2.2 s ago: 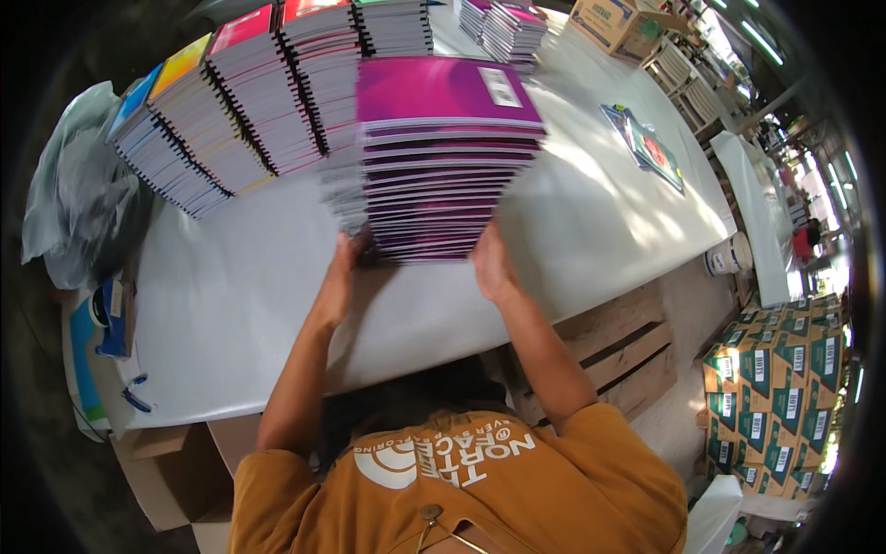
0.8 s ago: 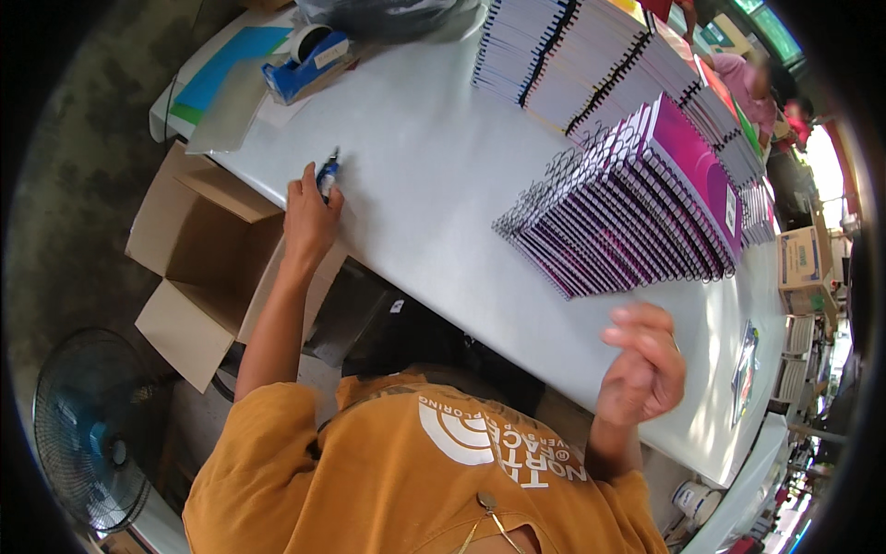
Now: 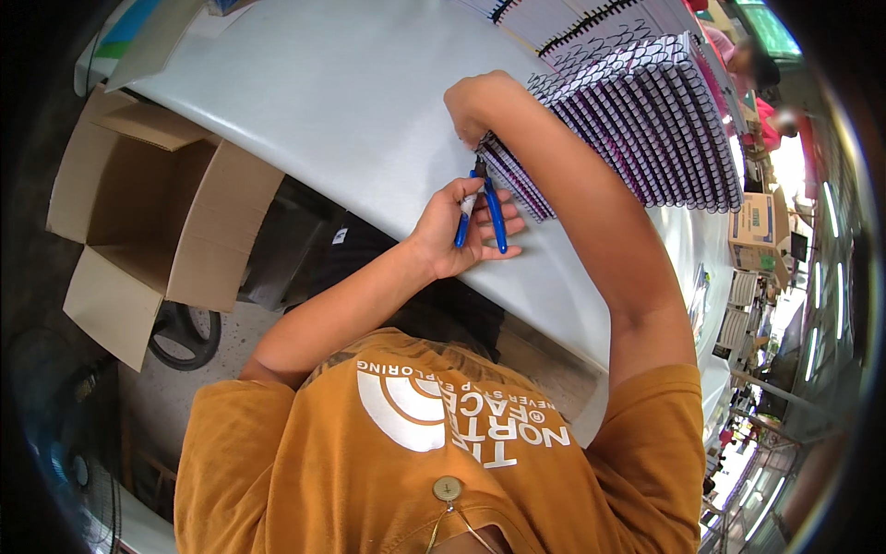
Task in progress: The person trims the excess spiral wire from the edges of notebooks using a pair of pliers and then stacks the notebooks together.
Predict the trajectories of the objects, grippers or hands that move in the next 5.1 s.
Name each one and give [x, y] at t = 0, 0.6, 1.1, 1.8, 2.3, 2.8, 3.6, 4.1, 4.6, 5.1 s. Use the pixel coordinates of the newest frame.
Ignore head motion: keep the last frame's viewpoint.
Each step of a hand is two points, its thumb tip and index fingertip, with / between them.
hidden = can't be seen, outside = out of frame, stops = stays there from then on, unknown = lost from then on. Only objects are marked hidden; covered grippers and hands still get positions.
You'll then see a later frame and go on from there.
blue-handled cutting pliers: [480, 202] [478, 192] [478, 196] [486, 198] [488, 190] [486, 195] [491, 190] [496, 189] [499, 194] [513, 181]
bunch of black wire clippings: hidden [486, 132] [490, 131] [498, 127] [502, 122] [499, 121] [501, 119] [518, 114] [516, 109] [517, 100]
left hand: [478, 181]/[508, 196] [474, 162]/[504, 195] [473, 162]/[501, 197] [481, 162]/[510, 200] [485, 155]/[517, 192] [473, 164]/[504, 201] [485, 158]/[512, 194] [488, 157]/[522, 196] [492, 159]/[521, 201] [503, 139]/[530, 182]
right hand: [481, 145]/[475, 126] [479, 137]/[468, 136] [484, 131]/[473, 131] [496, 128]/[481, 129] [498, 124]/[482, 123] [492, 123]/[479, 121] [500, 125]/[484, 127] [514, 120]/[497, 120] [508, 117]/[491, 116] [524, 109]/[498, 112]

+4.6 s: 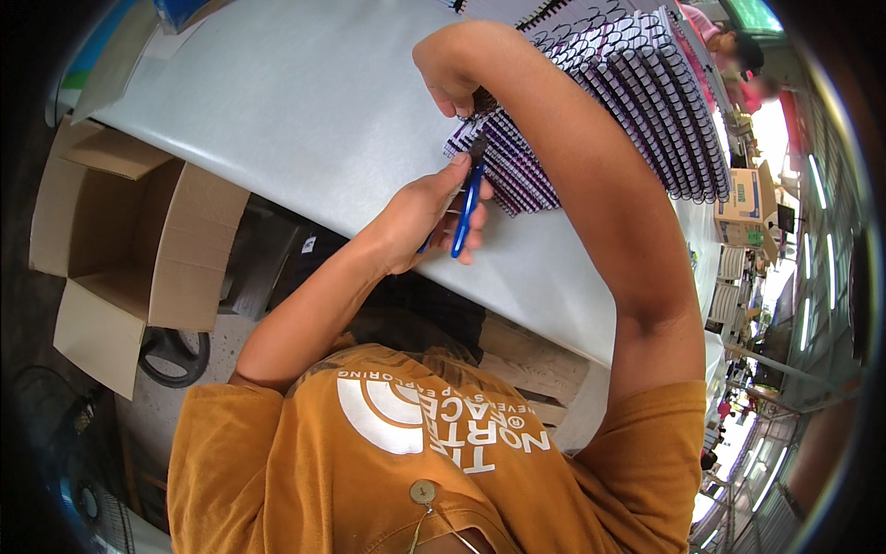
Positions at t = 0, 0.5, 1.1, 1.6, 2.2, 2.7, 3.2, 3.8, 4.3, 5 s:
blue-handled cutting pliers: [464, 197] [476, 183] [477, 187] [495, 179] [493, 180] [501, 187] [512, 180] [543, 163] [524, 145] [540, 169]
bunch of black wire clippings: [482, 101] [482, 91] [491, 89] [498, 87] [507, 68] [529, 59] [554, 49] [566, 52] [551, 63] [561, 56]
left hand: [458, 156]/[493, 198] [467, 136]/[499, 179] [466, 145]/[507, 190] [484, 129]/[519, 178] [469, 126]/[531, 178] [495, 134]/[534, 188] [509, 128]/[543, 183] [533, 101]/[569, 159] [508, 98]/[560, 149] [533, 112]/[574, 167]
right hand: [473, 111]/[456, 111] [489, 101]/[464, 105] [468, 106]/[480, 104] [497, 105]/[500, 105] [492, 82]/[482, 88] [511, 79]/[526, 72] [551, 73]/[540, 65] [559, 68]/[555, 65] [546, 62]/[523, 46] [572, 37]/[548, 30]

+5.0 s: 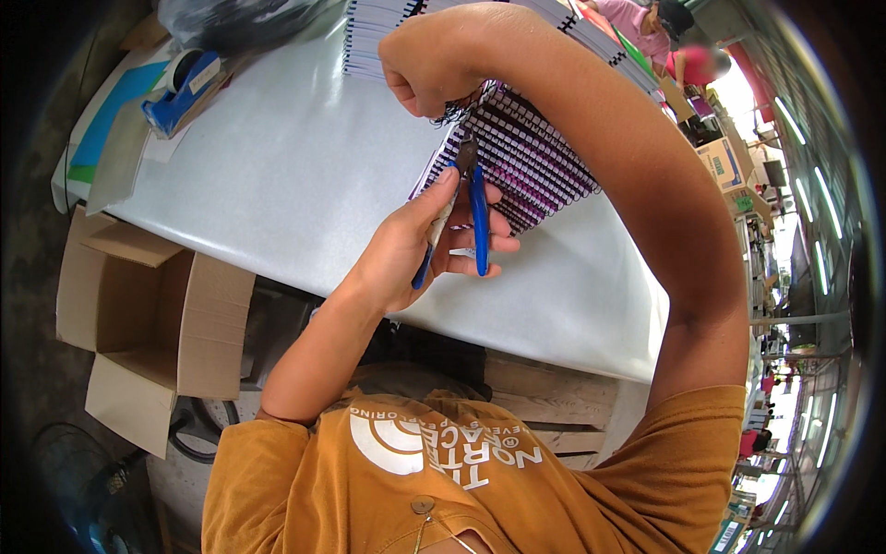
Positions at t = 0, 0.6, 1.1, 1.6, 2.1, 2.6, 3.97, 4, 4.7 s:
blue-handled cutting pliers: [462, 208] [454, 198] [464, 191] [461, 186] [473, 191] [492, 181] [212, 217] [212, 218] [271, 169]
bunch of black wire clippings: [454, 108] [448, 105] [457, 105] [442, 95] [433, 90] [416, 79] outside outside hidden
left hand: [441, 164]/[495, 197] [411, 153]/[481, 188] [420, 150]/[497, 181] [414, 138]/[490, 177] [434, 142]/[510, 187] [448, 123]/[525, 165] [225, 206]/[216, 204] [223, 209]/[214, 206] [245, 158]/[291, 159]
right hand: [453, 90]/[441, 90] [437, 97]/[421, 88] [435, 89]/[416, 78] [425, 86]/[405, 81] [422, 82]/[413, 69] [403, 72]/[404, 68] unknown

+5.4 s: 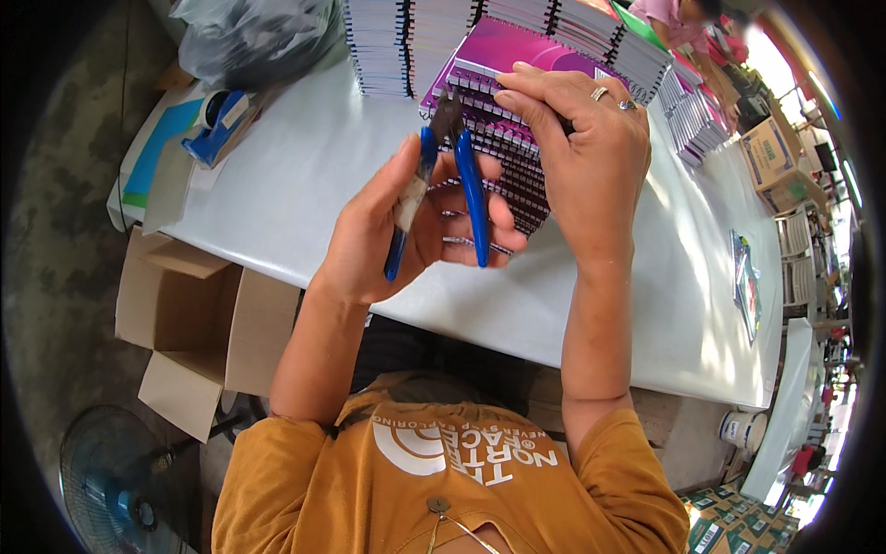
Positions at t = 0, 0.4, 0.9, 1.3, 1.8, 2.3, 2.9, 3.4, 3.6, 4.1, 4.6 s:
stack of purple spiral notebooks: [515, 132] [508, 143] [507, 138] [498, 152] [500, 143] [498, 148] [501, 146] [496, 147] [497, 150] [500, 148] [492, 149]
blue-handled cutting pliers: [442, 177] [439, 187] [433, 191] [413, 165] [428, 175] [440, 198] [424, 214] [424, 210] [422, 184] [430, 206] [418, 225]
left hand: [395, 133]/[490, 168] [409, 147]/[476, 178] [406, 154]/[461, 179] [426, 164]/[417, 172] [418, 165]/[446, 191] [416, 179]/[462, 196] [394, 169]/[469, 195] [395, 170]/[462, 202] [435, 188]/[429, 193] [406, 184]/[453, 207] [394, 184]/[457, 213]
right hand: [511, 92]/[513, 85] [504, 110]/[517, 85] [491, 127]/[506, 83] [493, 129]/[503, 82] [494, 131]/[506, 78] [506, 143]/[518, 83] [518, 144]/[519, 78] [511, 152]/[509, 76] [510, 156]/[510, 78] [528, 157]/[524, 76] [524, 177]/[505, 72]

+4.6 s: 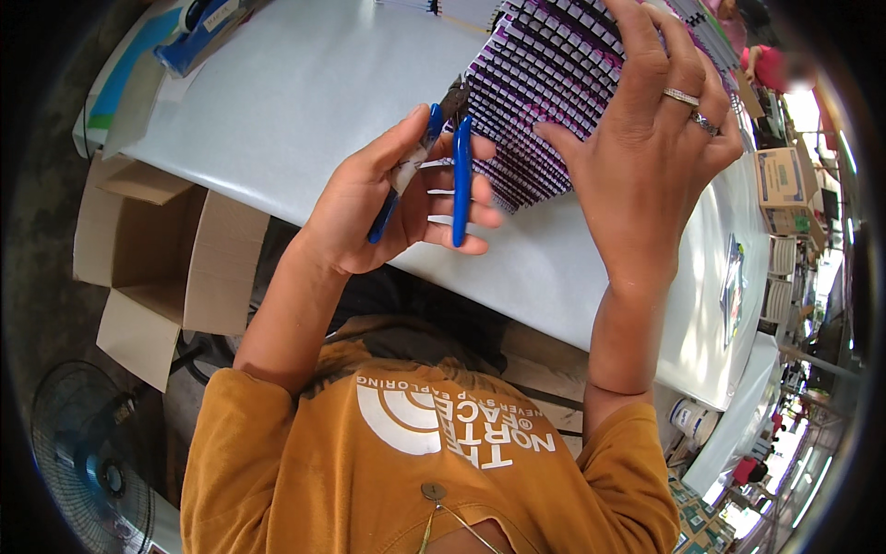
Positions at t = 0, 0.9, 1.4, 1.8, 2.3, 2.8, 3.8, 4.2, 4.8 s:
stack of purple spiral notebooks: [554, 86] [549, 89] [549, 96] [548, 97] [547, 97] [547, 96] [548, 105] stops
blue-handled cutting pliers: [439, 157] [433, 167] [436, 166] [435, 168] [438, 136] [437, 179] [440, 139] [432, 183] [427, 186]
left hand: [418, 100]/[489, 150] [410, 107]/[491, 160] [414, 117]/[483, 159] [422, 122]/[480, 162] [434, 141]/[446, 168] [419, 130]/[483, 178] [441, 149]/[445, 169] [434, 153]/[448, 182] [421, 144]/[464, 182]
right hand: [580, 129]/[619, 6] [594, 120]/[604, 2] [600, 125]/[607, 5] unknown

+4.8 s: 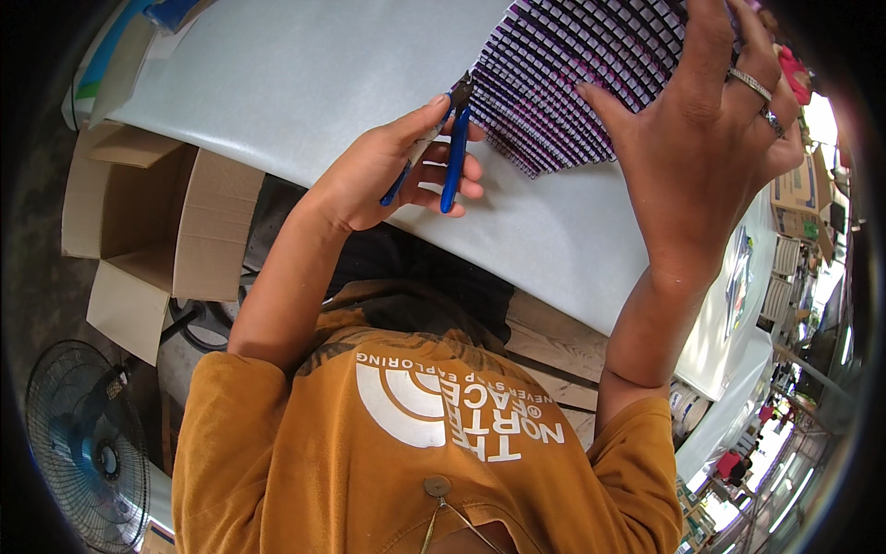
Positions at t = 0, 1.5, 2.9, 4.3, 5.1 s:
stack of purple spiral notebooks: [587, 69] [595, 70] [589, 73] [583, 85] [574, 86]
blue-handled cutting pliers: [440, 141] [427, 143] [447, 106] [416, 147] [435, 111]
left hand: [437, 93]/[481, 140] [424, 101]/[465, 143] [445, 119]/[441, 147] [413, 100]/[455, 145] [438, 122]/[406, 155]
right hand: [642, 65]/outside [526, 152]/[651, 124] [513, 159]/[621, 118] [502, 152]/[625, 127] [496, 159]/[614, 123]

